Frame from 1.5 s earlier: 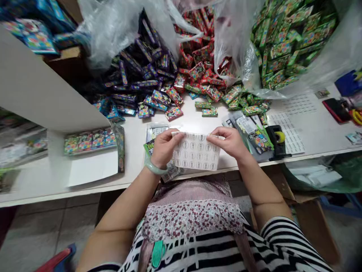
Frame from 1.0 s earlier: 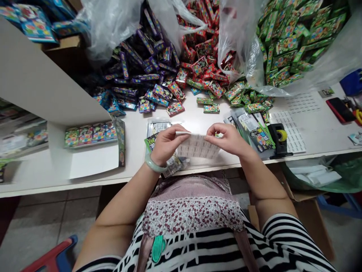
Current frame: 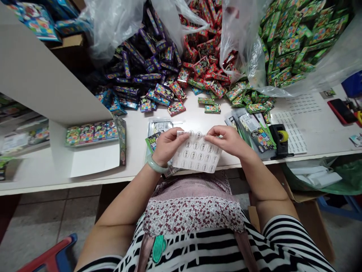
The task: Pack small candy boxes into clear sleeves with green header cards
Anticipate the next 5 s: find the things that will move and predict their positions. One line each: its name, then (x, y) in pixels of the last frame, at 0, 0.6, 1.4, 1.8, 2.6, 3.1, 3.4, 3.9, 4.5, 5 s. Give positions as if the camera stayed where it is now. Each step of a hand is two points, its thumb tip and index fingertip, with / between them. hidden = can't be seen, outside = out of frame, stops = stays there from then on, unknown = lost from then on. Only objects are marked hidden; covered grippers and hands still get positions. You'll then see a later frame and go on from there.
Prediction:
white sticker sheet: (197, 153) (198, 155) (197, 155) (196, 157) (187, 142) (212, 144) (212, 147) (211, 152) stops
green candy box: hidden hidden hidden hidden (213, 140) (220, 149) (217, 153) (218, 153) (213, 155) (209, 156)
clear sleeve with green card: (160, 150) (160, 150) (160, 150) (160, 150) (160, 150) (160, 150) (160, 150) (160, 150) (161, 157) (149, 167)
left hand: (190, 135)/(185, 139) (188, 135)/(185, 138) (187, 136)/(186, 137) (187, 136)/(185, 137) (180, 135)/(177, 130) (207, 138)/(204, 136) (203, 141)/(201, 137) (204, 158)/(211, 150) (165, 138)/(160, 126) (151, 149)/(152, 145)
right hand: (204, 138)/(208, 141) (203, 141)/(206, 143) (201, 143)/(203, 144) (202, 143)/(205, 145) (221, 143)/(211, 134) (227, 153)/(222, 147) (223, 157)/(219, 151) (226, 137)/(224, 138) (194, 151)/(189, 140) (171, 166)/(166, 150)

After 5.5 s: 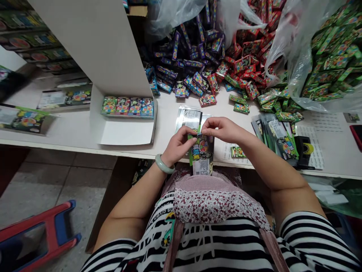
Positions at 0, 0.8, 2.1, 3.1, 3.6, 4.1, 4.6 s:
clear sleeve with green card: (202, 154) (196, 150) (194, 123) (211, 135) stops
clear sleeve with green card: hidden hidden hidden hidden (223, 107) (208, 143) (200, 134)
left hand: (196, 139)/(194, 135) (201, 137)/(195, 135) (182, 137)/(180, 119) unknown
right hand: (200, 132)/(203, 133) (198, 133)/(199, 130) (210, 124)/(209, 114) (207, 117)/(209, 112) (246, 91)/(246, 89) (240, 106)/(236, 112) (234, 101)/(224, 101)

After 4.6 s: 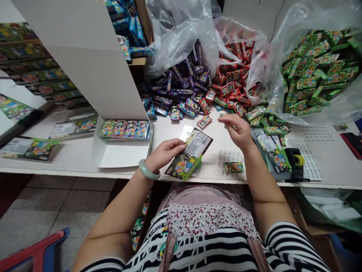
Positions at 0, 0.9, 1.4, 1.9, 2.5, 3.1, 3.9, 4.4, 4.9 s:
clear sleeve with green card: (189, 154) (193, 144) (191, 139) (195, 144) (200, 169) (202, 171) (200, 175) (196, 177) (201, 175)
left hand: (188, 147)/(185, 151) (186, 146)/(189, 137) (184, 136)/(180, 134) (191, 157)/(189, 149) (191, 161)/(188, 142) (193, 152)/(193, 151) (195, 153)/(192, 152) (190, 157)/(187, 159) (195, 159)/(194, 155)
right hand: (218, 123)/(210, 123) (201, 141)/(195, 141) (195, 146)/(195, 142) (201, 157)/(207, 157) (208, 156)/(212, 138) (210, 149)/(211, 150) (204, 152)/(207, 150) (203, 160)/(203, 158) (208, 157)/(208, 158)

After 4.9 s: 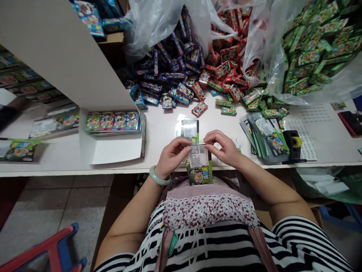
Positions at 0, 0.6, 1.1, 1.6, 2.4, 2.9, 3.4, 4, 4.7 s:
clear sleeve with green card: (199, 164) (202, 161) (202, 161) (206, 162) (200, 163) (177, 135) (178, 136) (179, 137) (181, 136)
green candy box: (228, 111) (228, 111) (228, 111) (228, 111) (228, 111) (226, 112) (220, 120) (200, 141) (212, 126)
left hand: (191, 148)/(191, 144) (193, 143)/(191, 141) (194, 143)/(191, 141) (200, 143)/(197, 145) (198, 146)/(195, 138) (159, 128)/(156, 126) unknown
right hand: (205, 146)/(205, 146) (240, 135)/(238, 134) (237, 138)/(235, 139) (221, 140)/(223, 140) (194, 142)/(195, 142) (231, 117)/(229, 112) (225, 117)/(222, 121) (204, 154)/(194, 131) (211, 138)/(212, 118)

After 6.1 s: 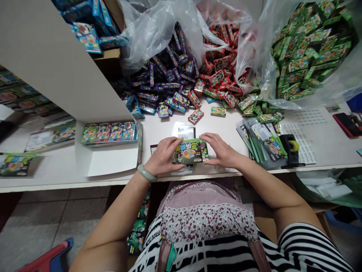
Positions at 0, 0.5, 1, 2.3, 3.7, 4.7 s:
clear sleeve with green card: (181, 152) (180, 149) (174, 146) (179, 149) (182, 149) (166, 147)
red candy box: hidden hidden (221, 117) (207, 143) (201, 142) hidden
left hand: (185, 164)/(184, 138) (185, 160)/(181, 136) (177, 156)/(172, 132) (185, 162)/(179, 136) (189, 162)/(183, 136) (173, 158)/(160, 134)
right hand: (204, 163)/(199, 138) (221, 118)/(221, 111) (224, 112)/(222, 111) (212, 153)/(199, 138) (204, 148)/(201, 132) (186, 103)/(185, 101)

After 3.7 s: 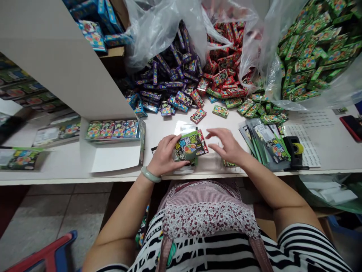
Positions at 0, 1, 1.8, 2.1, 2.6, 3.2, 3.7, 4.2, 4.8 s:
clear sleeve with green card: (183, 147) (168, 145) (178, 145) (178, 145) (181, 150) (177, 153) (166, 151) (175, 148) (175, 147)
purple candy box: hidden (186, 97) (214, 127) (215, 124) (204, 145) hidden hidden hidden hidden
blue candy box: hidden hidden hidden hidden hidden (176, 105) (183, 104) (215, 129) (212, 128)
left hand: (190, 161)/(184, 135) (174, 156)/(162, 132) (182, 159)/(173, 133) (184, 157)/(175, 132) (187, 163)/(182, 137) (184, 165)/(173, 139) (173, 163)/(159, 138) (180, 160)/(171, 135) (180, 159)/(171, 135)
right hand: (206, 147)/(202, 132) (189, 101)/(188, 100) (214, 137)/(211, 118) (213, 135)/(211, 112) (206, 155)/(194, 133) (194, 126)/(192, 122) (183, 114)/(185, 103) (215, 124)/(212, 124) (213, 138)/(209, 122)

